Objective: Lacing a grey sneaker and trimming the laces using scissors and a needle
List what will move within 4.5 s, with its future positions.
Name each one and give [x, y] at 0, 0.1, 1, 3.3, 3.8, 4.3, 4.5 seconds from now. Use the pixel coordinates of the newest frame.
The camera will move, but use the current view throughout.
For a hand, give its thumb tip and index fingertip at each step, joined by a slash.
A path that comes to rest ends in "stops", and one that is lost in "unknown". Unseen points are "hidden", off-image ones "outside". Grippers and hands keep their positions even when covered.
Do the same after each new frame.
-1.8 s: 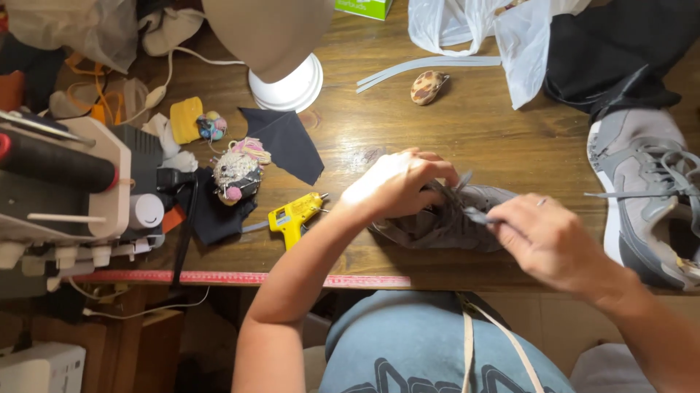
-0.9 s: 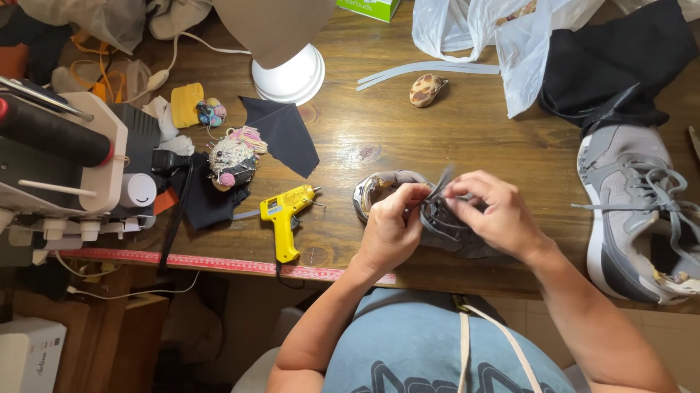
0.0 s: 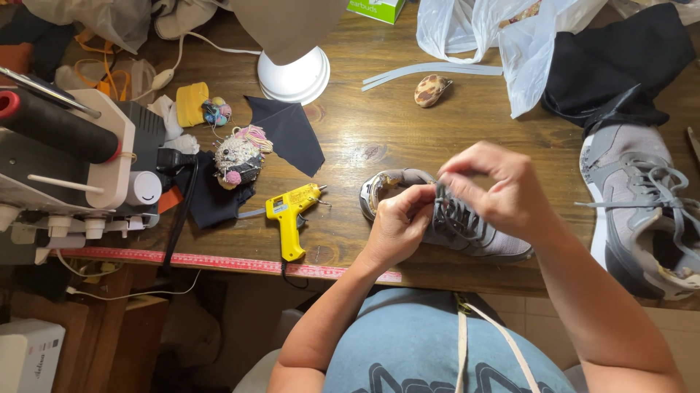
metal scissors: [695, 146] [695, 146] [695, 146] hidden hidden hidden [566, 251]
grey shoelace bow: [443, 194] [444, 190] [426, 190] [455, 201] [451, 198] stops
left hand: [434, 207]/[445, 191] [435, 206]/[446, 191] [426, 200]/[429, 175] [423, 213]/[433, 199] [422, 211]/[437, 205] [421, 209]/[437, 205] [411, 210]/[442, 198]
right hand: [444, 180]/[442, 179] [458, 163]/[457, 157] [454, 211]/[459, 201] unknown

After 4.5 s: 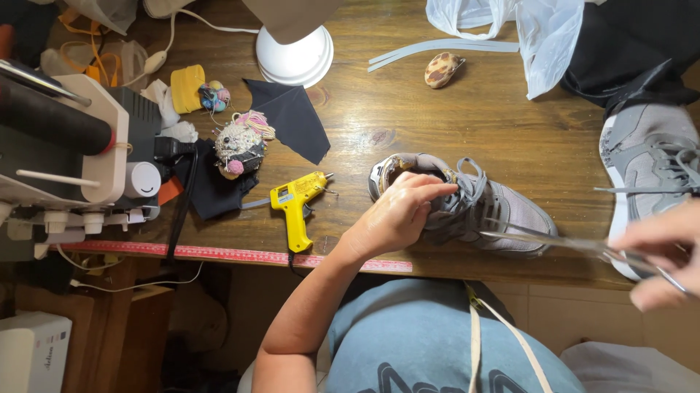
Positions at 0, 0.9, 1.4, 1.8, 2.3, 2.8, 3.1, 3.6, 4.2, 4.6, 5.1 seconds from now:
metal scissors: [585, 246] [554, 193] [506, 265] [459, 264] [438, 248] [477, 268] [476, 256] [468, 216] [467, 214] [521, 184] [528, 155]
grey shoelace bow: [466, 188] [464, 191] [461, 193] [461, 188] [470, 195] [474, 176] [485, 159] [490, 159] [489, 157] [453, 79] [392, 145]
left hand: [422, 204]/[456, 191] [424, 231]/[453, 194] [445, 213]/[444, 214] [444, 208]/[444, 208] [453, 216]/[450, 209] [460, 162]/[460, 164] [472, 146]/[471, 157] [479, 142]/[483, 149] [480, 137]/[483, 142] [444, 100]/[442, 104] [435, 194]/[433, 176]
right hand: [619, 293]/[601, 253] [572, 226]/[547, 211] [523, 305]/[530, 275] [454, 295]/[474, 282] [431, 262]/[464, 256] [457, 301]/[490, 289] [465, 302]/[485, 293] [459, 247]/[477, 243] [455, 243]/[473, 241] [505, 222]/[529, 217] [523, 186]/[535, 175]

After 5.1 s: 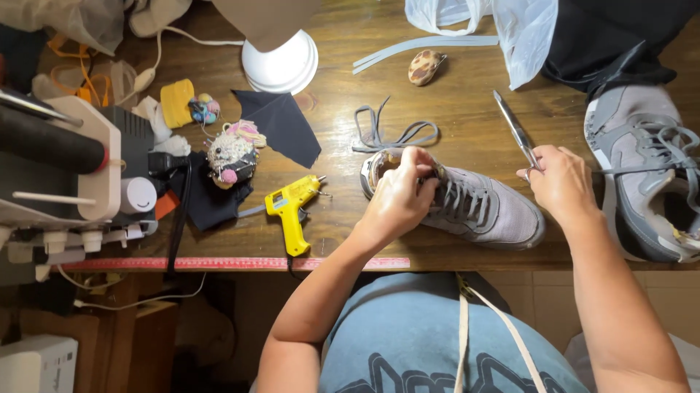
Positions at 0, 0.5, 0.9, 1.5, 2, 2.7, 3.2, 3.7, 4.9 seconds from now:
grey sneaker: [455, 203] [457, 203] [455, 205] [448, 209] [449, 207] [445, 210] [452, 198] [450, 207] [464, 179]
left hand: [434, 185]/[430, 166] [440, 185]/[430, 156] [443, 202]/[438, 168] [432, 196]/[437, 193] [431, 196]/[432, 194] [436, 194]/[437, 193] [440, 200]/[432, 193] [449, 190]/[444, 191] [464, 177]/[463, 170]
right hand: [521, 172]/[532, 160] [488, 171]/[481, 152] [461, 181]/[451, 171] [444, 203]/[443, 190] [448, 175]/[451, 171] [442, 201]/[437, 199] [460, 212]/[461, 209] [457, 188]/[453, 186] [477, 155]/[479, 157]

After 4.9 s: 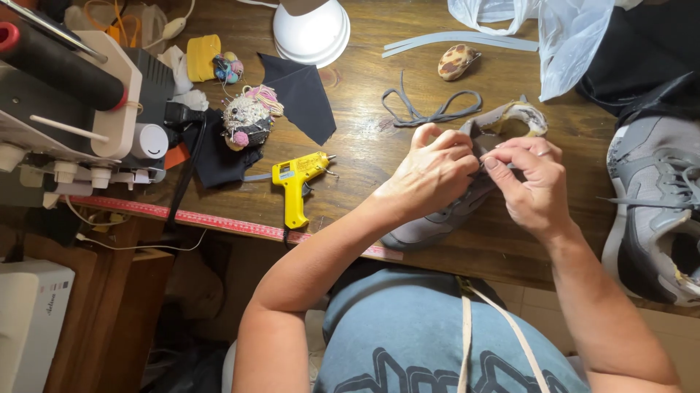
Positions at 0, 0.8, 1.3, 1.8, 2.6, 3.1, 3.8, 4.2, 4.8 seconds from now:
grey sneaker: [468, 180] [466, 185] [461, 187] [460, 186] [458, 188] [456, 195] [455, 196] [454, 188] [460, 193]
left hand: [468, 179]/[469, 171] [467, 172]/[466, 168] [472, 175]/[467, 186] [456, 165]/[442, 162] [479, 150]/[482, 161] [510, 140]/[511, 146] [474, 168]/[469, 172] [441, 168]/[434, 166] [470, 190]/[469, 180]
right hand: [485, 157]/[487, 160] [484, 179]/[474, 159] [468, 181]/[481, 180] [479, 190]/[487, 198] [470, 195]/[472, 196] [476, 190]/[480, 192] [477, 194]/[482, 196] [482, 195]/[478, 198] [469, 167]/[467, 170]

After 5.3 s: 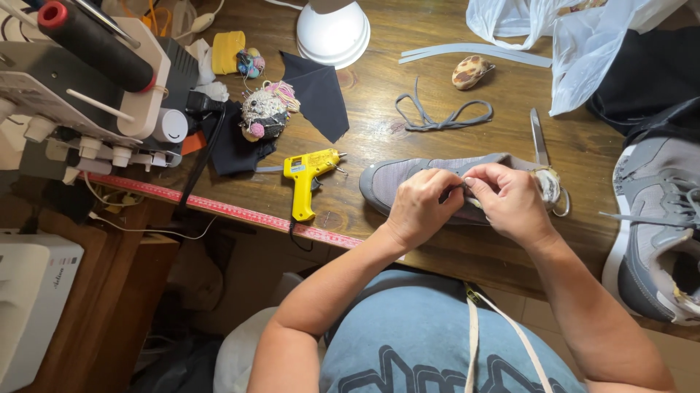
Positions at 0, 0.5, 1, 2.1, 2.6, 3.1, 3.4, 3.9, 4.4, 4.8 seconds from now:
grey sneaker: [459, 188] [459, 186] [460, 192] [462, 189] [464, 187] [458, 199] [455, 202] [459, 210] stops
left hand: [458, 186]/[459, 182] [461, 193]/[459, 192] [459, 194]/[459, 195] [457, 200]/[450, 198] [462, 200]/[451, 202] [446, 213]/[460, 193] [449, 216]/[461, 192] [431, 221]/[480, 179] [431, 205]/[448, 197] [425, 216]/[443, 190]
right hand: [469, 178]/[464, 176] [468, 192]/[466, 181] [466, 193]/[467, 193] [479, 193]/[482, 201] [471, 192]/[482, 197] [470, 216]/[473, 197] [460, 204]/[467, 202] [485, 208]/[483, 201] [492, 230]/[484, 218] [500, 205]/[485, 204]

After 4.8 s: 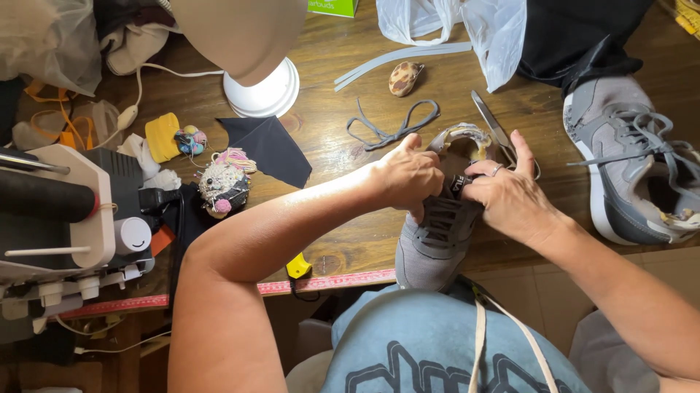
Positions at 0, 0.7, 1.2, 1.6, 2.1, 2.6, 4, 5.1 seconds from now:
grey sneaker: [444, 207] [459, 200] [456, 194] [454, 204] [457, 207] [450, 209] [454, 204] [436, 168]
white plastic bag: [459, 24] [459, 24] [459, 24] [459, 24] [459, 24] [459, 24] outside outside
left hand: [418, 226]/[424, 195] [458, 166]/[457, 156] [462, 177]/[456, 163] [427, 177]/[426, 182] [431, 197]/[433, 176] [422, 193]/[426, 180] [412, 192]/[405, 198] outside
right hand: [482, 190]/[468, 194] [496, 167]/[480, 168] [454, 250]/[486, 176] [466, 247]/[479, 183] [443, 191]/[454, 173] [446, 185]/[446, 174] outside outside

